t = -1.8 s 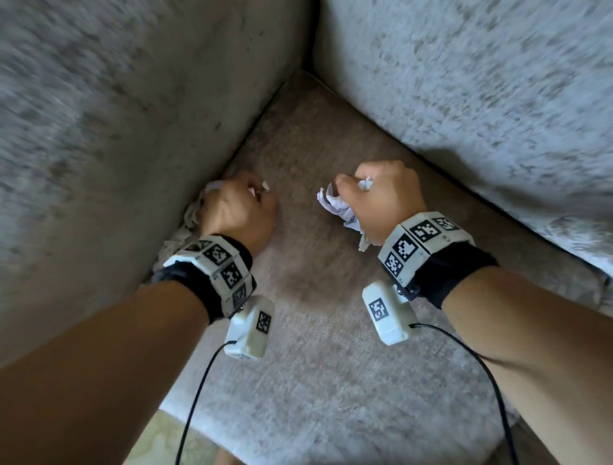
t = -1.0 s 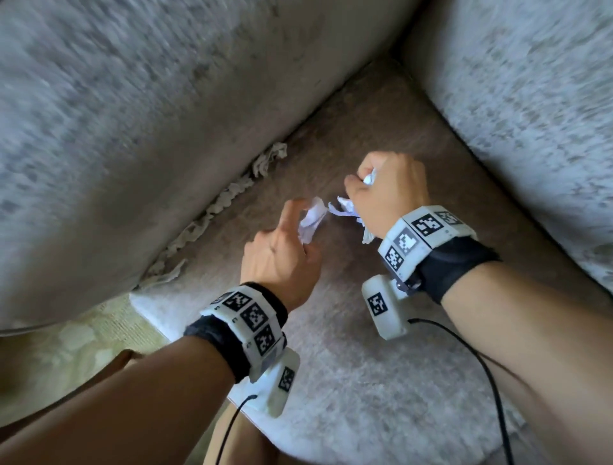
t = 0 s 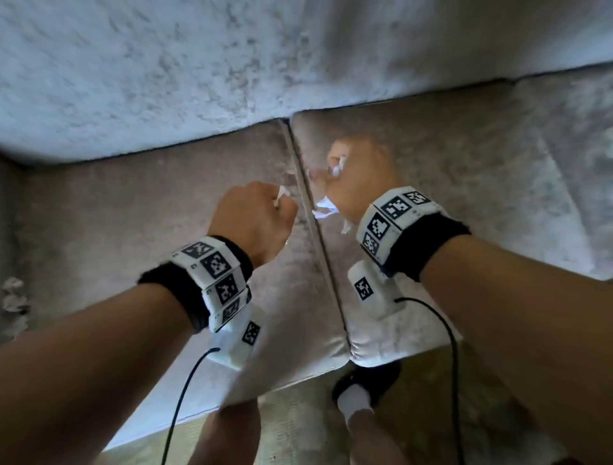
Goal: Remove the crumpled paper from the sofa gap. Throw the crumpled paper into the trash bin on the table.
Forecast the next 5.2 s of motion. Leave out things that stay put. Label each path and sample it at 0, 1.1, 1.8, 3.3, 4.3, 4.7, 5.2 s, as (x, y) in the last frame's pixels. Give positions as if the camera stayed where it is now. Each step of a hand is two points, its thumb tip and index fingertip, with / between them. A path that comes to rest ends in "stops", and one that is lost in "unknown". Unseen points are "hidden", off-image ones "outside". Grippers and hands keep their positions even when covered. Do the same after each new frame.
crumpled lavender and white paper bunch: (329, 203) outside outside hidden hidden hidden hidden
crumpled lavender paper: (283, 195) outside outside hidden hidden hidden hidden
left hand: (288, 195)/(276, 225) outside outside outside outside outside (3, 371)/outside
right hand: (315, 166)/(330, 170) outside outside outside (60, 301)/(66, 284) outside outside/(17, 293)

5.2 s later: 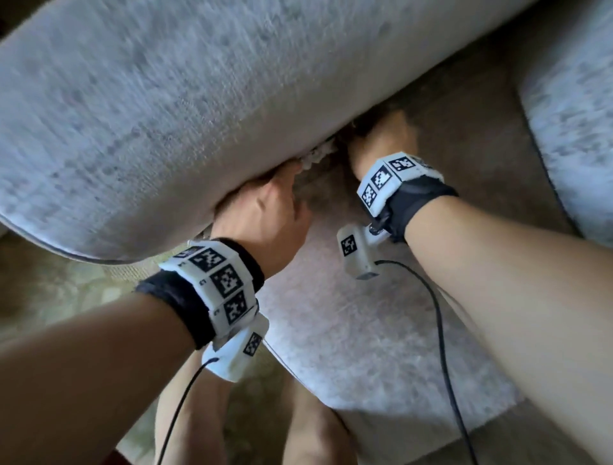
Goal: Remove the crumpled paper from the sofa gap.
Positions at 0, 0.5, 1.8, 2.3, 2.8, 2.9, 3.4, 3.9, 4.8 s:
crumpled white paper bunch: (351, 131) (394, 175) hidden (287, 207) (305, 247) (302, 254) (273, 255) (222, 269) outside
crumpled white paper: hidden hidden (227, 228) (227, 228) (235, 218) (235, 219) (232, 264) (176, 296) outside
left hand: (305, 201)/(303, 162) (322, 171)/(319, 152) (217, 257)/(214, 241) (231, 251)/(221, 221) (233, 230)/(226, 222) (234, 231)/(228, 225) (220, 262)/(207, 290) (168, 296)/(182, 290) outside
right hand: (348, 121)/(354, 125) (410, 167)/(411, 183) (251, 199)/(262, 190) (310, 199)/(311, 230) (328, 243)/(339, 264) (326, 247)/(344, 267) (284, 229)/(274, 232) (216, 240)/(228, 254) outside

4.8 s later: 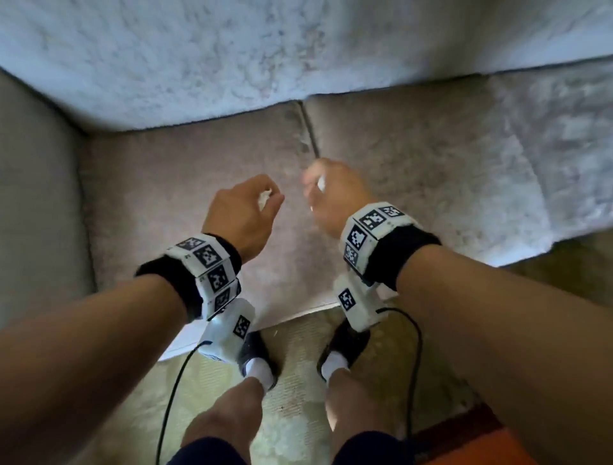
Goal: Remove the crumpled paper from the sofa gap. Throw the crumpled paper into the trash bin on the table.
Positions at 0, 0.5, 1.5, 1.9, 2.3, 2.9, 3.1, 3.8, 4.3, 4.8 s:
crumpled white paper bunch: (321, 183) outside hidden hidden hidden hidden hidden hidden hidden hidden
crumpled white paper: (264, 198) outside outside hidden hidden hidden hidden hidden hidden hidden
left hand: (281, 189)/(278, 197) outside outside outside unknown
right hand: (314, 185)/(302, 184) outside outside outside unknown

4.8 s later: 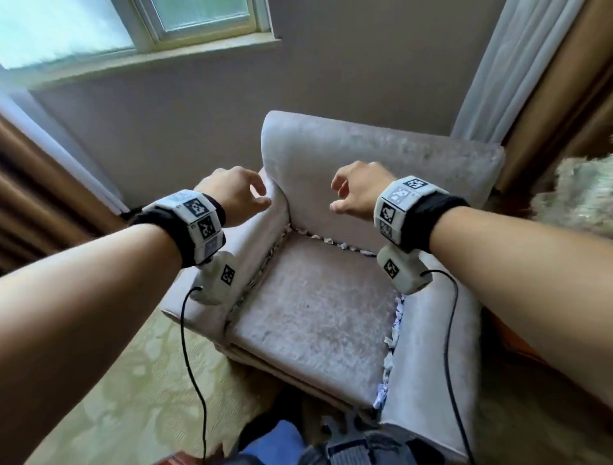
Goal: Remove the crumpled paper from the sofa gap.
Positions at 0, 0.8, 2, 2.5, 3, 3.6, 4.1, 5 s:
small crumpled lavender paper bunch: hidden hidden (240, 313) (231, 317) (233, 317) (232, 313) (245, 291) (252, 289)
large crumpled lavender and white paper bunch: hidden hidden (237, 296) hidden hidden (239, 302) (264, 287) (264, 272)
left hand: (272, 200)/(265, 199) (227, 279)/(229, 279) (242, 306)/(242, 317) (232, 314)/(234, 314) (233, 312)/(235, 315) (235, 308)/(234, 313) (247, 285)/(249, 290) (252, 285)/(254, 294)
right hand: (327, 205)/(331, 191) (255, 257)/(256, 254) (242, 297)/(241, 293) (245, 298)/(246, 296) (241, 302)/(244, 297) (240, 300)/(242, 301) (263, 287)/(267, 290) (254, 270)/(259, 270)

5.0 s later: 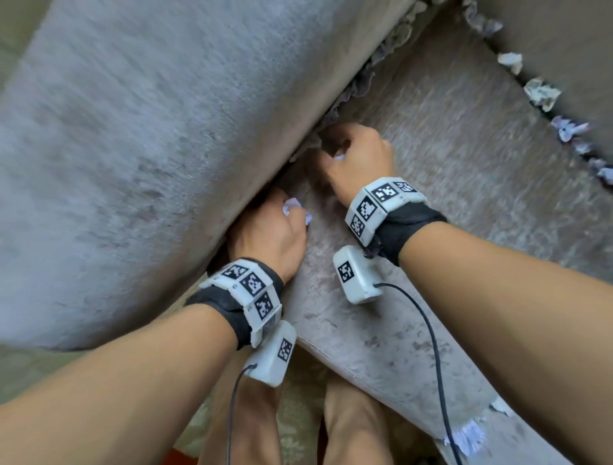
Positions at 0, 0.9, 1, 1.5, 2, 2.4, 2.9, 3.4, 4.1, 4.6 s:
small crumpled lavender paper bunch: (295, 209) (333, 161) (335, 148) (338, 129) (330, 172) (306, 183) (344, 149) (386, 75) (382, 79) (369, 110)
large crumpled lavender and white paper bunch: (339, 157) (385, 191) (396, 197) (435, 200) (408, 130) (420, 127) (436, 122) (486, 154) (459, 105) (387, 74)
left hand: (299, 203)/(296, 221) (344, 152)/(333, 119) (345, 142)/(336, 117) (342, 121)/(337, 130) (349, 154)/(333, 178) (318, 168)/(312, 160) (353, 138)/(349, 114) (388, 73)/(392, 54) (401, 62)/(378, 89) (372, 107)/(369, 108)
right hand: (312, 144)/(321, 137) (405, 173)/(402, 175) (420, 176)/(409, 179) (457, 175)/(445, 182) (387, 107)/(392, 111) (370, 76)/(373, 93) (444, 133)/(457, 133) (504, 159)/(479, 154) (462, 78)/(455, 95) (403, 43)/(415, 27)

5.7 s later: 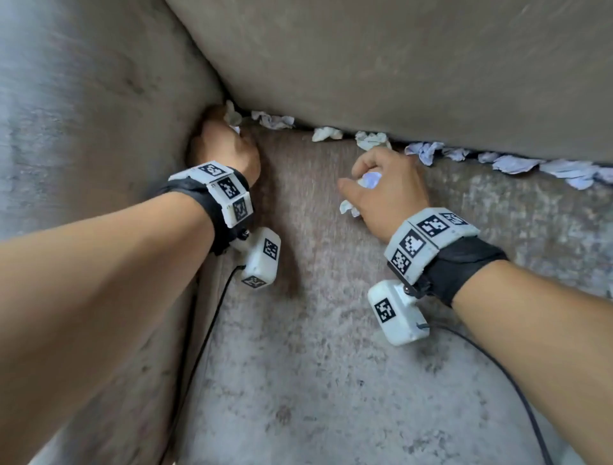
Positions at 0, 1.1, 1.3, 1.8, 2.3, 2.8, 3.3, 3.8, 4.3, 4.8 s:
small crumpled lavender paper bunch: (236, 128) (216, 213) (215, 213) (279, 165) (321, 143) (302, 193) (268, 255) (345, 214) (420, 158) (395, 176)
large crumpled lavender and white paper bunch: (362, 190) (274, 147) (273, 150) (357, 183) (430, 233) (382, 203) (361, 174) (441, 207) (508, 262) (466, 222)
crumpled off-white paper: (232, 114) (242, 207) (247, 212) (310, 179) hidden hidden hidden hidden hidden hidden
small crumpled white paper: (327, 133) (327, 133) (327, 133) (327, 133) (334, 135) (323, 184) (276, 240) hidden hidden hidden
crumpled greenish-white paper ball: (372, 140) (372, 140) (372, 140) (372, 140) (372, 140) (372, 140) (370, 139) (452, 178) (521, 221) (479, 178)
twisted lavender paper scrap: (423, 151) (423, 151) (423, 151) (423, 151) (423, 151) (423, 151) (423, 151) (423, 151) (431, 150) (415, 162)
left hand: (239, 122)/(221, 106) (229, 210)/(214, 225) (224, 211)/(221, 214) (297, 152)/(287, 180) (342, 140)/(330, 131) (316, 176)/(313, 203) (284, 251)/(273, 253) (365, 215)/(359, 224) (466, 145)/(416, 162) (414, 170)/(390, 187)
right hand: (342, 179)/(354, 181) (278, 121)/(281, 146) (287, 130)/(289, 154) (380, 166)/(396, 177) (445, 192)/(444, 185) (387, 160)/(393, 151) (368, 143)/(377, 173) (463, 182)/(504, 210) (535, 226)/(534, 232) (482, 184)/(489, 200)

